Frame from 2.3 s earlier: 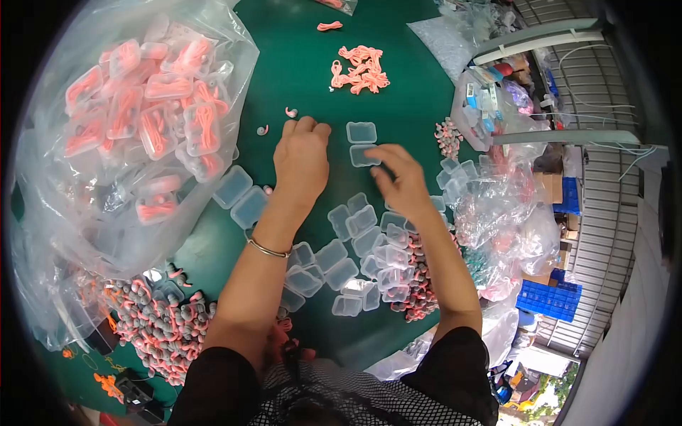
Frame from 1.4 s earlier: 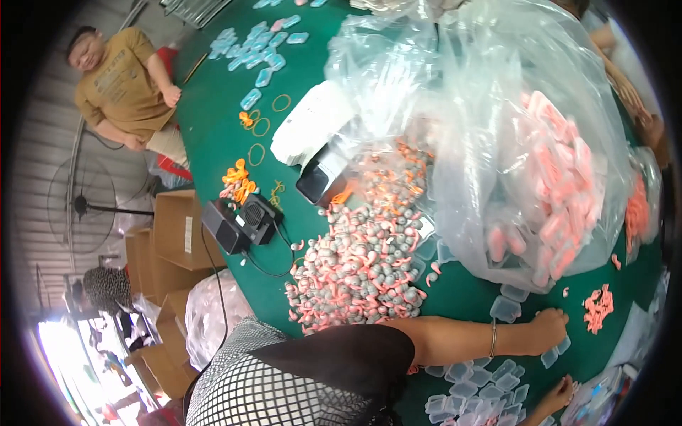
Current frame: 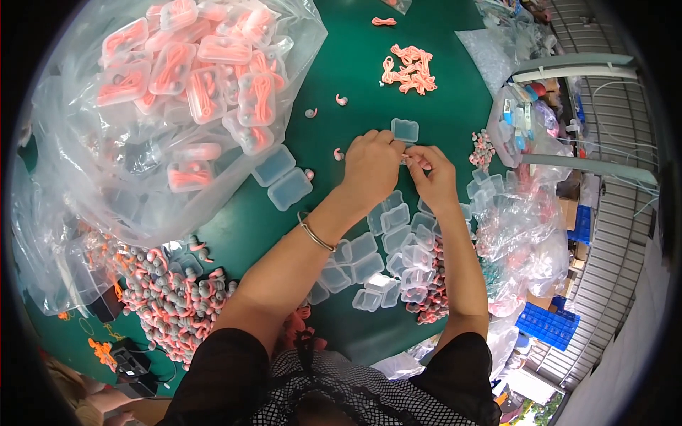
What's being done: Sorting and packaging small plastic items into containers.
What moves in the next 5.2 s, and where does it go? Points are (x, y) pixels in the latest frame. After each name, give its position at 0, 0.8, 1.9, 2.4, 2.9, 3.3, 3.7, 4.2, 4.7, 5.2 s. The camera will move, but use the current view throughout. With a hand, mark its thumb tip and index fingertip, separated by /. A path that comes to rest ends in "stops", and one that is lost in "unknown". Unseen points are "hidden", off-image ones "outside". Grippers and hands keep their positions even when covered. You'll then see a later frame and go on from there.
clear hinged plastic case: (405, 142) (405, 142) (407, 149) (405, 148) (406, 150) (410, 155) (412, 156) (290, 39) (368, 101) (439, 168)
coiled pink cord: hidden hidden (428, 83) (427, 111) (408, 157) (410, 155) hidden hidden hidden hidden
left hand: (397, 156)/(399, 150) (392, 158)/(396, 155) (396, 173)/(403, 148) (391, 171)/(400, 148) (391, 169)/(398, 148) (396, 168)/(403, 139) (406, 157)/(403, 148) (415, 137)/(407, 128) (426, 150)/(419, 138) (446, 178)/(442, 172)
right hand: (409, 159)/(409, 151) (410, 158)/(412, 151) (428, 90)/(428, 83) (428, 118)/(430, 110) (413, 155)/(415, 144) (420, 153)/(422, 137) (412, 163)/(411, 150) (291, 65)/(291, 22) (366, 132)/(378, 89) (432, 186)/(444, 169)

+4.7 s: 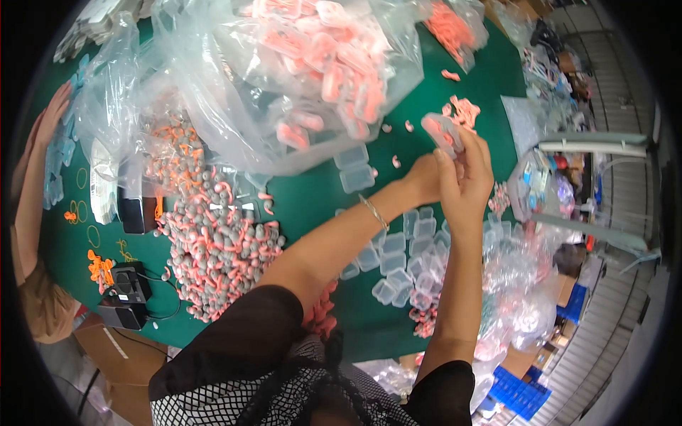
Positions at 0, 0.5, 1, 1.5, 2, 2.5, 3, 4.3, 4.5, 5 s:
clear hinged plastic case: (442, 134) (469, 203) (501, 196) (517, 207) (526, 266) (524, 308) (440, 290) (387, 409) (382, 410) (377, 401)
left hand: (463, 185)/(460, 175) (473, 207)/(470, 204) (504, 194)/(498, 195) (518, 206)/(512, 206) (525, 274)/(520, 264) (530, 315)/(528, 301) (437, 312)/(453, 274) (364, 421)/(378, 413) (360, 417)/(381, 412) (362, 413)/(377, 403)
right hand: (438, 152)/(454, 128) (461, 213)/(472, 203) (364, 261)/(338, 237) (334, 269)/(315, 251) (337, 285)/(316, 259) (288, 320)/(254, 304) (307, 282)/(309, 261) (378, 401)/(415, 400) (377, 404)/(404, 402) (376, 396)/(401, 392)

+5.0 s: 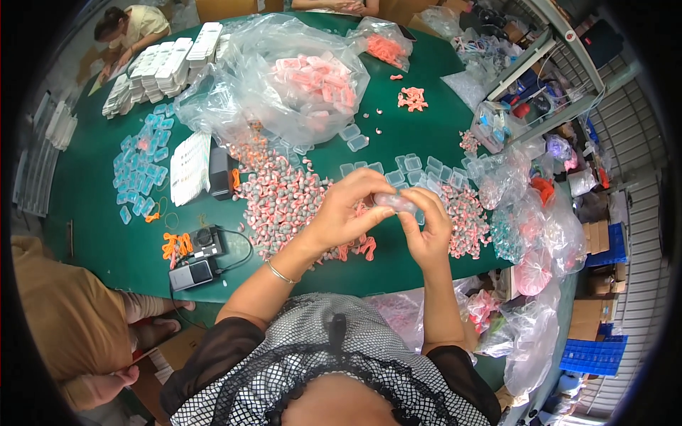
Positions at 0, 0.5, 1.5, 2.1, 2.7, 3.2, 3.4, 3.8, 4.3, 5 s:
clear hinged plastic case: (395, 203) (356, 141) hidden hidden hidden hidden hidden hidden hidden hidden
clear hinged plastic case: (354, 137) (354, 137) (354, 137) (349, 139) (409, 139) (406, 137) (401, 135) (396, 133) (404, 135) (403, 137)
pink and grey earplug: hidden hidden hidden hidden (367, 144) hidden hidden hidden (365, 146) (386, 140)
left hand: (389, 213)/(392, 195) (357, 142)/(350, 138) (348, 136)/(353, 128) (349, 157)/(345, 146) (368, 148)/(367, 141) (374, 150)/(373, 147) (369, 149)/(367, 146) (364, 148)/(364, 145) (365, 145)/(364, 142) (386, 139)/(386, 136)
right hand: (398, 212)/(407, 191) (388, 211)/(391, 196) (413, 180)/(411, 176) (351, 150)/(356, 123) (419, 148)/(414, 138) (427, 162)/(413, 144) (413, 155)/(408, 142) (402, 146)/(402, 141) (407, 143)/(406, 140) (411, 143)/(407, 140)

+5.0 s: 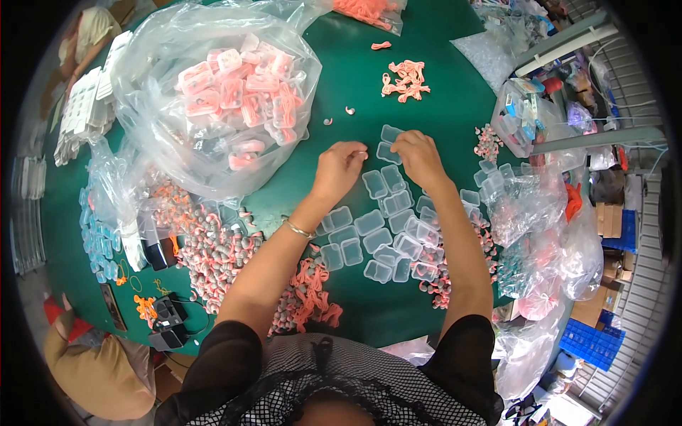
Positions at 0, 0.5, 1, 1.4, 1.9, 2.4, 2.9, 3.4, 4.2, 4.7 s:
clear hinged plastic case: (391, 144) (384, 143) (386, 146) (388, 146) (386, 145) (385, 143) (387, 143) (385, 141) (391, 144) (405, 145)
coiled pink cord: hidden hidden hidden hidden hidden (408, 94) (407, 98) (386, 147) (391, 150) hidden
pink and grey earplug: (363, 153) (377, 153) (379, 157) (381, 161) (384, 157) hidden hidden hidden hidden hidden
left hand: (363, 155)/(363, 149) (379, 152)/(377, 148) (378, 157)/(377, 153) (382, 166)/(381, 158) (382, 164)/(381, 154) (381, 164)/(379, 155) (382, 163)/(382, 154) (381, 161)/(381, 143) (384, 161)/(382, 139) (401, 152)/(396, 145)
right hand: (403, 151)/(396, 149) (394, 150)/(389, 149) (484, 156)/(480, 147) (474, 149)/(472, 146) (393, 156)/(397, 152) (401, 109)/(399, 103) (407, 102)/(407, 96) (396, 149)/(392, 143) (399, 138)/(397, 126) (409, 146)/(404, 134)

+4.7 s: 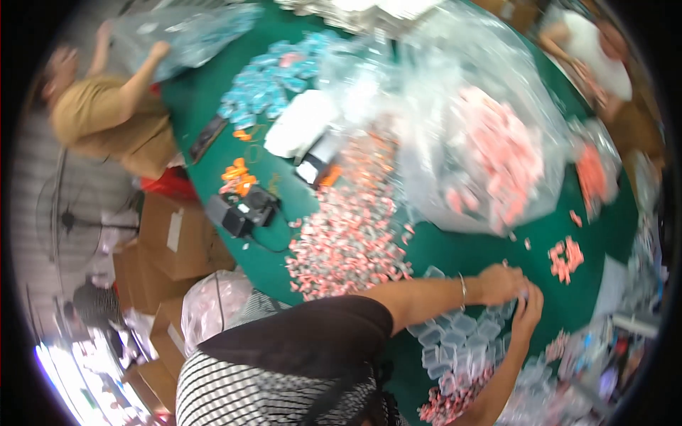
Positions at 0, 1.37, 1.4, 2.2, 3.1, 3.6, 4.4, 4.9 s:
clear hinged plastic case: (522, 292) (476, 338) (470, 339) (435, 349) (424, 343) (403, 338) (371, 339) (410, 318)
left hand: (518, 295)/(519, 286) (315, 198)/(320, 190) (322, 221)/(327, 216) (318, 285)/(327, 282) unknown
right hand: (524, 295)/(528, 285) (468, 347)/(483, 338) (460, 347)/(475, 338) (423, 359)/(440, 352) (413, 353)/(428, 346) (402, 348)/(418, 341) (374, 348)/(385, 336) (407, 328)/(424, 321)

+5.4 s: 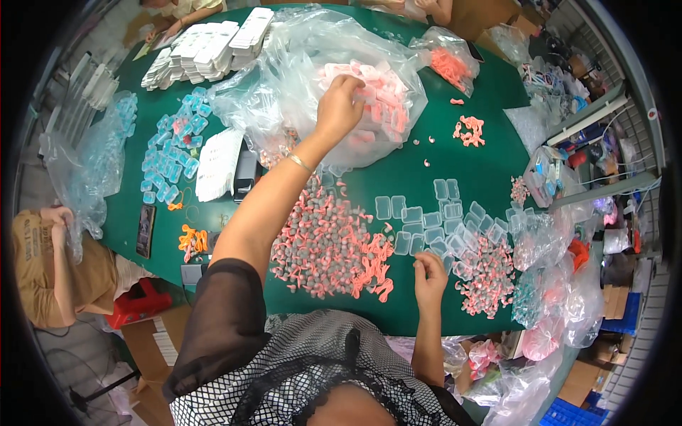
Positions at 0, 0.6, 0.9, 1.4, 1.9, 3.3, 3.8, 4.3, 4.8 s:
pink and grey earplug: (426, 163) (426, 163) (426, 163) (426, 163) (426, 163) (431, 169) (445, 184) (443, 187) (445, 190)
left hand: (360, 101)/(359, 85) (364, 82)/(365, 71) (367, 346)/(401, 319) (400, 315)/(410, 315) (435, 185)/(439, 175) (427, 171)/(430, 167) (442, 188)/(444, 186) (439, 194)/(445, 183) (440, 198)/(446, 182)
right hand: (418, 262)/(418, 256) (420, 268)/(418, 263) (404, 269)/(402, 264) (424, 272)/(424, 268) (449, 200)/(453, 197) (506, 199)/(506, 194) (451, 198)/(453, 194) (449, 191)/(448, 187) (454, 134)/(460, 136)

